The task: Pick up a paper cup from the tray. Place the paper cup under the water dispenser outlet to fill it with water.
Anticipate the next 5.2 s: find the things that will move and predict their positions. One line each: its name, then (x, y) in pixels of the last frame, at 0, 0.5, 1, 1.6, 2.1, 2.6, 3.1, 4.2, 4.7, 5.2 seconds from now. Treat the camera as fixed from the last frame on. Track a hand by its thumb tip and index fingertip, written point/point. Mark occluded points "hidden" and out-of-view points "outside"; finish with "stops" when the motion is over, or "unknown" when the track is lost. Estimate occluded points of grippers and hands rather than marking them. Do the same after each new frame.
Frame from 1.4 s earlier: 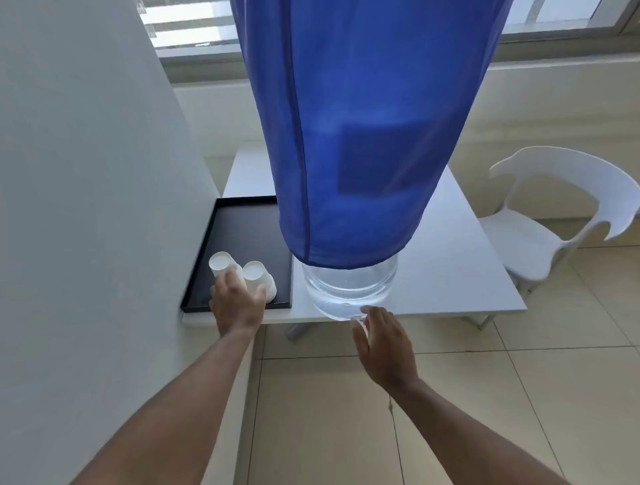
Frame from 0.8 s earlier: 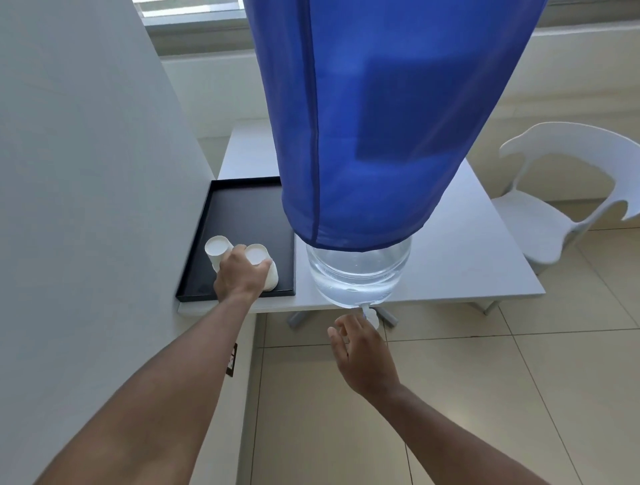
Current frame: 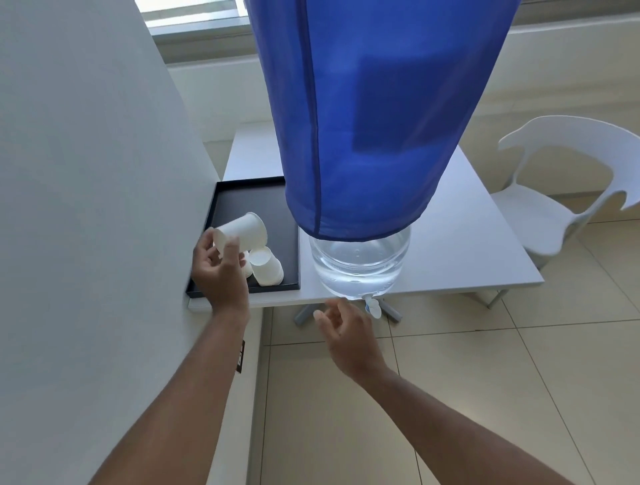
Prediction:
white paper cup: (241, 234) (306, 286) (407, 281) (394, 328) (375, 317) stops
left hand: (231, 239)/(214, 232) (287, 304)/(303, 294) (332, 320)/(332, 311) (384, 327)/(379, 310) (375, 321)/(376, 303) (376, 311)/(378, 303) (371, 300)/(374, 305) stops
right hand: (317, 313)/(322, 310) (293, 289)/(309, 276) (383, 288)/(412, 275) (383, 337)/(402, 322) (366, 325)/(375, 314) (359, 322)/(377, 309) (360, 327)/(378, 309) stops

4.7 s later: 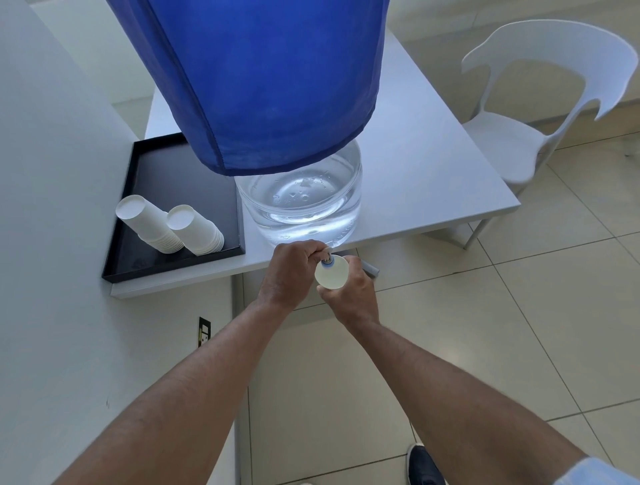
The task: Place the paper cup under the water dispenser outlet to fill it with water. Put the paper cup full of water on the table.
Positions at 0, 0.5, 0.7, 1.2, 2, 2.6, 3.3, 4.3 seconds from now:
white paper cup: (332, 273) (332, 275) (331, 276) (332, 275) (333, 275) (335, 278) (350, 285) (411, 200)
left hand: (324, 250)/(328, 252) (323, 250)/(328, 254) (323, 250)/(327, 253) (322, 249)/(326, 251) (318, 257)/(323, 257) (320, 270)/(329, 264) (324, 273)/(329, 263) (337, 272)/(333, 270)
right hand: (319, 287)/(338, 263) (319, 289)/(338, 265) (319, 290)/(339, 265) (318, 289)/(338, 265) (320, 289)/(339, 266) (320, 292)/(340, 268) (336, 298)/(356, 275) (394, 210)/(422, 194)

